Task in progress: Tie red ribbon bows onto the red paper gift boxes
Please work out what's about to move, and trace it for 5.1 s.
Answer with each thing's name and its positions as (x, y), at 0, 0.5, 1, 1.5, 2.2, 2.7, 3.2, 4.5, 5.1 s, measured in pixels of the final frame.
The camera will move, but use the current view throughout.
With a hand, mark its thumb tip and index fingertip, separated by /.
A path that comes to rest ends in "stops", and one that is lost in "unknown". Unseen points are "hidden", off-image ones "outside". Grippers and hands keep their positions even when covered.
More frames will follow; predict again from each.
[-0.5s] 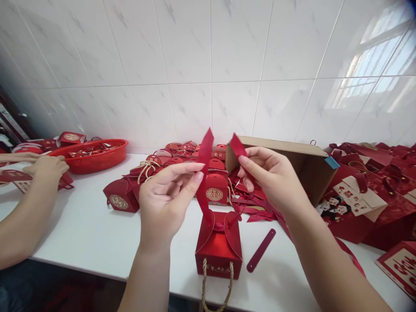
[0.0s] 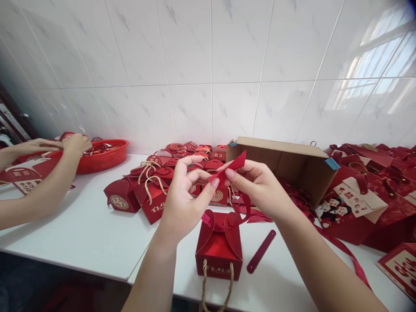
red gift box with rope handles: (219, 245) (219, 245) (219, 245) (219, 245) (219, 245) (246, 266) (245, 271) (237, 260) (235, 262)
red satin ribbon: (220, 195) (218, 183) (224, 204) (225, 227) (232, 230) (238, 228) (237, 232) (238, 238) (227, 234)
left hand: (216, 181)/(204, 164) (208, 173)/(207, 167) (171, 188)/(169, 168) (204, 226)/(202, 213) (205, 231)/(194, 242) (227, 236)/(241, 226) (233, 235)/(238, 246) (211, 224)/(209, 228) (219, 233)/(218, 241)
right hand: (225, 172)/(217, 175) (237, 181)/(218, 183) (285, 192)/(290, 208) (264, 215)/(264, 215) (261, 236)/(278, 250) (238, 230)/(246, 241) (242, 244)/(250, 247) (263, 230)/(267, 238) (236, 238)/(233, 241)

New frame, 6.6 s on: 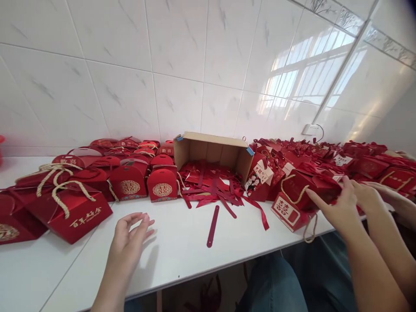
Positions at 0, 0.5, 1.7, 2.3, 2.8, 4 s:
red gift box with rope handles: (306, 189) (287, 187) stops
red gift box with gold emblem and rope handles: (163, 184) (163, 184) (175, 220) (169, 223) (158, 216) (158, 216)
red satin ribbon: hidden hidden hidden (195, 190) (192, 171) (213, 184)
left hand: (151, 213)/(143, 215) (138, 221)/(131, 222) (157, 215)/(142, 207) (170, 219)/(153, 202) (161, 210)/(156, 204) (198, 246)/(205, 259)
right hand: (303, 190)/(345, 174) (234, 177)/(252, 152) (179, 177)/(177, 177) (201, 190)/(190, 186) (189, 155)/(191, 159) (216, 136)/(216, 147)

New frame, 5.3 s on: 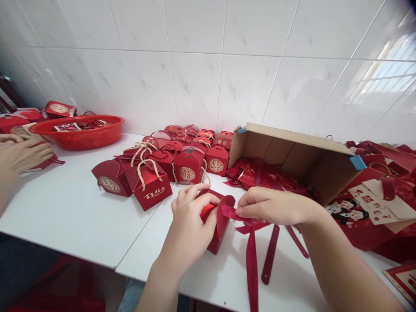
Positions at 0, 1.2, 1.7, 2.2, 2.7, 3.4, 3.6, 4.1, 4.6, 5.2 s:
red gift box with gold emblem and rope handles: (213, 221) (218, 228) (225, 235) (225, 236) (225, 235) (225, 236) (225, 236) (224, 235) (226, 231) (226, 231)
red satin ribbon: (250, 227) hidden (248, 239) (248, 241) (250, 241) (249, 241) (249, 240) (248, 241) (221, 209) (226, 206)
left hand: (213, 206)/(221, 208) (203, 194)/(202, 193) (210, 203)/(210, 196) (206, 195)/(202, 191) (207, 192)/(210, 195) (208, 206)/(206, 195) (206, 204)/(206, 196) (211, 204)/(211, 195) (155, 187)/(142, 181) (199, 198)/(193, 203)

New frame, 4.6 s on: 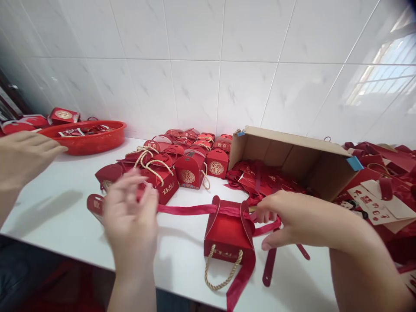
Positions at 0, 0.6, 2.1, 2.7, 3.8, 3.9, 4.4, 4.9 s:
red satin ribbon: (221, 210) (226, 208) (231, 208) (232, 208) (241, 176) (242, 173) (229, 183) (229, 209)
left hand: (158, 189)/(146, 184) (200, 200)/(194, 205) (205, 166)/(216, 138) (203, 156)/(209, 131) (236, 187)/(233, 160) (232, 183)/(229, 161) (225, 170)/(227, 160) (172, 191)/(177, 181)
right hand: (263, 239)/(262, 226) (261, 206)/(250, 198) (265, 162)/(253, 146) (269, 163)/(260, 143) (257, 169)/(254, 145) (258, 171)/(252, 153) (256, 178)/(238, 172) unknown

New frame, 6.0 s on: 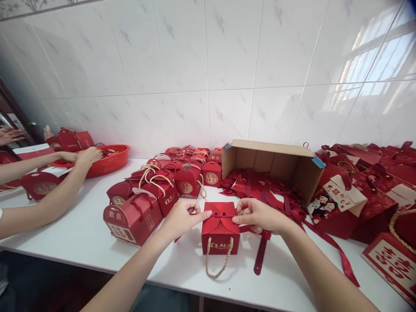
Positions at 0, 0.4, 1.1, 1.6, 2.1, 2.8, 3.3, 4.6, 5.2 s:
red gift box with gold emblem and rope handles: (220, 230) (220, 230) (220, 230) (220, 230) (220, 230) (216, 242) (222, 244) (229, 243) (226, 248)
red satin ribbon: (220, 216) (227, 222) (233, 213) (223, 215) (224, 218) (230, 214) (222, 217) (225, 213) (227, 227)
left hand: (211, 212)/(195, 220) (217, 218)/(205, 224) (234, 204)/(230, 206) (217, 213)/(211, 214) (211, 221)/(208, 224) (228, 206)/(221, 212) (225, 223)/(223, 219) (221, 226)/(221, 224) (216, 226)/(218, 229)
right hand: (231, 220)/(240, 215) (239, 208)/(251, 232) (237, 213)/(232, 205) (229, 214)/(227, 216) (229, 214)/(227, 215) (225, 214)/(225, 230) (226, 219)/(233, 220) (223, 218)/(222, 229) (231, 226)/(231, 225)

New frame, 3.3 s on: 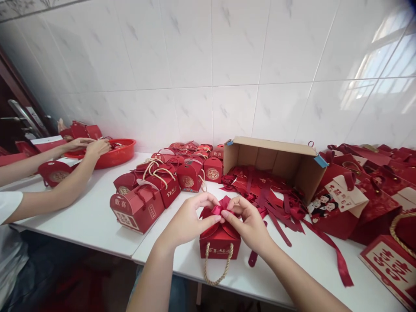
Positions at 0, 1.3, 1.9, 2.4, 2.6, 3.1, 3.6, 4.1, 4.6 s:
red satin ribbon: (219, 210) (222, 206) (224, 219) (221, 222) stops
left hand: (221, 215)/(220, 212) (218, 218)/(219, 216) (213, 218)/(215, 220) (208, 218)/(212, 220) (209, 218)/(213, 216) (205, 211)/(210, 211) (209, 216)/(213, 218) (213, 214)/(213, 226) (212, 209)/(211, 220)
right hand: (223, 212)/(229, 213) (220, 211)/(219, 221) (227, 218)/(228, 218) (233, 218)/(217, 218) (226, 219)/(221, 219) (236, 218)/(217, 226) (233, 218)/(216, 228) stops

